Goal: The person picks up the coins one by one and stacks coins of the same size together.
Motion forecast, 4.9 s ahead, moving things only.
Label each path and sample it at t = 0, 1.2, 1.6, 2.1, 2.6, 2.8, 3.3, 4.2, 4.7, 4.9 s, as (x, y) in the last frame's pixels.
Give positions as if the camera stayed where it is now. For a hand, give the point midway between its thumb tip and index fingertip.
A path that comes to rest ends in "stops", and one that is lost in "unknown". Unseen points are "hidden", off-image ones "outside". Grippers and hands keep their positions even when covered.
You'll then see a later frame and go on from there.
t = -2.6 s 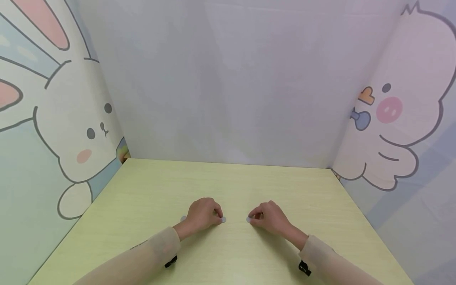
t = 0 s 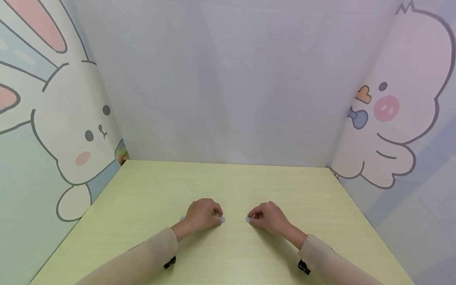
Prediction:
left hand: (221, 222) (239, 222) (244, 222) (247, 222) stops
right hand: (250, 223) (250, 223) (250, 223) (250, 223) (250, 223) (250, 223) (251, 223) (267, 213) (271, 209) (271, 208)

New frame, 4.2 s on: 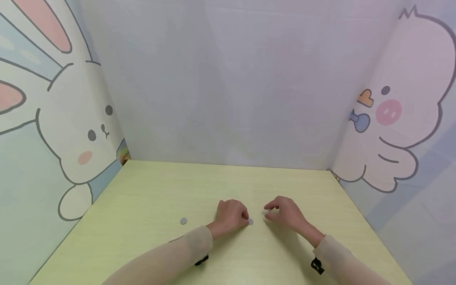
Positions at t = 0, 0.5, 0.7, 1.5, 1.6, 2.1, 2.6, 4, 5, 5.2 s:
small silver coin: hidden (269, 208) (269, 208) (269, 208) (269, 208) (269, 208) (268, 207) (267, 210) (256, 218) (254, 219)
right hand: (267, 215) (272, 211) (272, 210) (272, 210) (272, 210) (270, 210) (269, 210) (268, 213) (258, 221) (257, 223)

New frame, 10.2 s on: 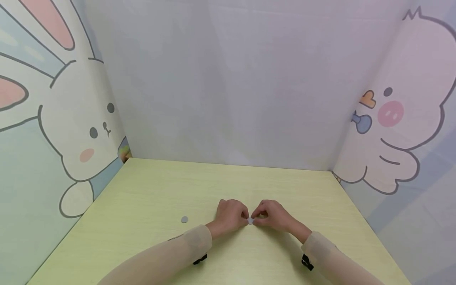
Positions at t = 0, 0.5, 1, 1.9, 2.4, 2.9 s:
left hand: (249, 222) (249, 223) (249, 224) (249, 223) (248, 222) (237, 213)

